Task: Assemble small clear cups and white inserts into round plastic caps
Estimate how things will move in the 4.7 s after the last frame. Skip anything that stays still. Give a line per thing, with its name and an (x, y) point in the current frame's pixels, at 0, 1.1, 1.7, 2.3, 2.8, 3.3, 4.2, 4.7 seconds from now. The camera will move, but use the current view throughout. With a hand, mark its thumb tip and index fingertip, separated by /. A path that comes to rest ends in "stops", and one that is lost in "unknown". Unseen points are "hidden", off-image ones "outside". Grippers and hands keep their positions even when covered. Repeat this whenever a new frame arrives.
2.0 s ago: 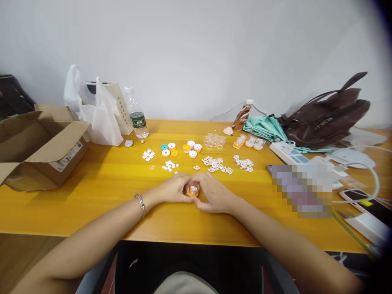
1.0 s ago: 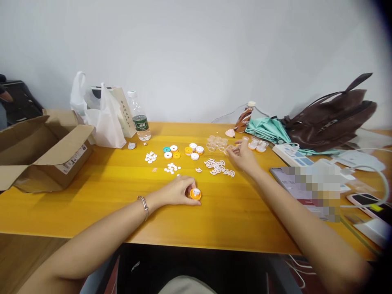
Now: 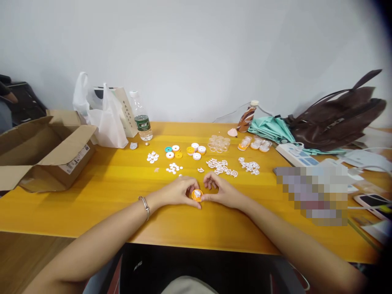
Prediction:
white ring insert: (198, 194) (205, 178) (207, 184) (202, 184) (203, 187) (203, 186) (220, 161) hidden
white ring insert: hidden hidden hidden hidden hidden hidden (195, 175) (201, 182)
left hand: (201, 208)/(197, 193) (202, 212)/(200, 197) (204, 191)/(209, 180) (198, 188)/(204, 183) (199, 190)/(205, 184) (198, 189)/(205, 182) (195, 179)/(197, 172) (201, 185)/(199, 177)
right hand: (201, 197)/(203, 186) (204, 180)/(200, 175) (208, 190)/(212, 180) (202, 182)/(198, 183) (202, 187)/(198, 186) (201, 181)/(201, 185) (219, 162)/(217, 158) (203, 186)/(196, 176)

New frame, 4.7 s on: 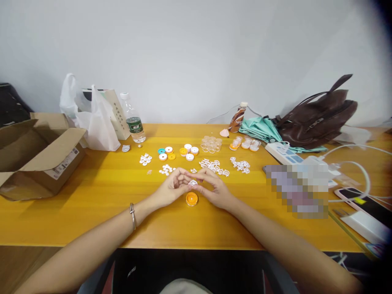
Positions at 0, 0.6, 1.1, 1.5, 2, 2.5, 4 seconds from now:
white ring insert: (193, 183) (192, 187) (194, 188) (192, 184) (211, 165) hidden hidden
small white hub insert: hidden hidden hidden hidden (186, 177) (188, 178) (243, 159)
left hand: (193, 185)/(191, 178) (192, 184)/(189, 190) (194, 183)/(189, 191) (189, 181)/(188, 188) (183, 175)/(183, 181) (185, 176)/(185, 183) (189, 181)/(190, 184)
right hand: (194, 187)/(188, 177) (192, 190)/(189, 188) (197, 182)/(193, 182) (195, 184)/(195, 180) (209, 164)/(210, 163) (202, 170)/(197, 166) (242, 157)/(243, 159)

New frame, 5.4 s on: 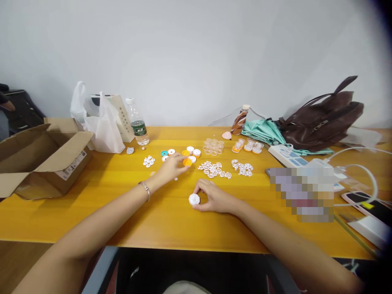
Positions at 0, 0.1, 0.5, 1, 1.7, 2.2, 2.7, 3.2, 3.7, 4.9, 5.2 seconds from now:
orange round cap: (187, 163) (188, 156) (196, 158) (204, 161) (192, 158) stops
left hand: (189, 166)/(189, 160) (190, 160)/(190, 152) (192, 161)/(190, 160) (198, 160)/(201, 161) (191, 157)/(190, 158) (194, 197)/(195, 197) (195, 194)/(195, 197) (186, 185)/(185, 187) (175, 177)/(172, 179) (196, 199)/(194, 200) (198, 201)/(197, 198)

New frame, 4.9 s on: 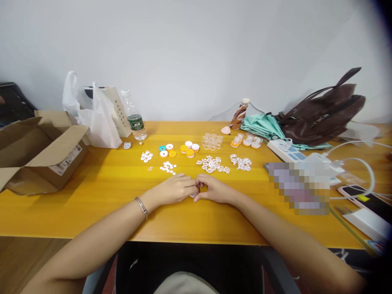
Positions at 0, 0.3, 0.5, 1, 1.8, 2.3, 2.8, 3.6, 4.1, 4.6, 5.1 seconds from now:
left hand: (194, 193)/(193, 194) (197, 195)/(195, 192) (182, 172)/(180, 173) (173, 169)/(172, 170) (192, 189)/(192, 188) (192, 190)/(190, 188) (192, 190)/(191, 189) (194, 189)/(192, 187) (148, 166)/(149, 169) (166, 168)/(163, 170) (194, 195)/(193, 186)
right hand: (193, 202)/(200, 191) (193, 202)/(198, 190) (193, 200)/(193, 189) (194, 200)/(192, 189) (194, 197)/(196, 188) (193, 196)/(195, 188) (193, 195)/(195, 187) (193, 195)/(195, 188) (194, 196)/(193, 187) (194, 197)/(193, 187) (202, 190)/(199, 180)

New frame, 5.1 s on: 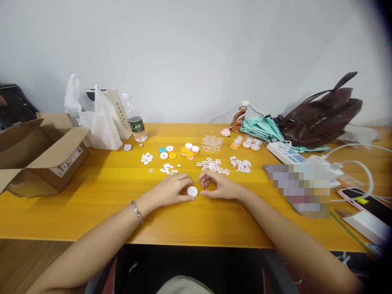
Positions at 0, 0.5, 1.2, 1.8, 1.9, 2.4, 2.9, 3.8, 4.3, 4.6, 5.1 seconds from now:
white round base: (192, 192) (194, 190) (163, 153) (164, 154) (164, 155) (164, 155) (164, 155) (165, 155) (169, 161) (170, 161) (174, 154)
orange cap with white insert: (235, 145) (235, 145) (234, 145) (215, 155) (209, 170) (207, 190) (206, 194) (207, 193) stops
small clear cup: (238, 140) (238, 140) (237, 142) (219, 150) (212, 165) (209, 186) (208, 190) (208, 189) (210, 189) stops
left hand: (195, 197)/(194, 188) (195, 197)/(196, 189) (163, 156)/(163, 150) (172, 159)/(171, 155) (181, 170)/(182, 166) (195, 194)/(199, 195) (163, 161)/(163, 163) (169, 158)/(168, 153) (170, 160)/(168, 161) (172, 162)/(171, 165) (174, 155)/(173, 158)
right hand: (203, 193)/(200, 182) (240, 146)/(245, 143) (233, 145)/(239, 139) (220, 154)/(225, 145) (214, 167)/(216, 156) (209, 193)/(209, 186) (207, 199)/(207, 190) stops

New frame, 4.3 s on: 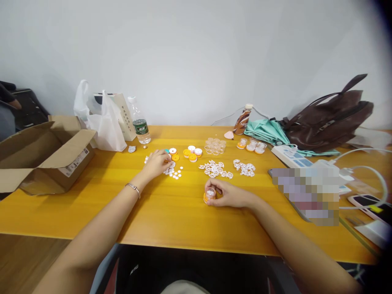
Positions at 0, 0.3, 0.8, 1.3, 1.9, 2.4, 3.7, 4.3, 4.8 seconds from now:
white round base: (171, 163) (172, 163) (176, 156) stops
orange cap with white insert: (209, 196) (208, 196) (208, 197) (199, 194) (194, 195) (191, 191) stops
small clear cup: (211, 192) (210, 192) (210, 193) (202, 191) (194, 192) (192, 189) stops
left hand: (173, 162)/(170, 163) (174, 165)/(173, 167) (176, 157)/(175, 160) (202, 212)/(194, 194) (195, 204)/(193, 196) (193, 200)/(188, 195) (195, 201)/(194, 192) stops
right hand: (209, 203)/(208, 194) (208, 202)/(209, 193) (209, 204)/(208, 194) (198, 202)/(202, 192) (190, 203)/(202, 194) (185, 191)/(196, 193) (189, 193)/(192, 184) stops

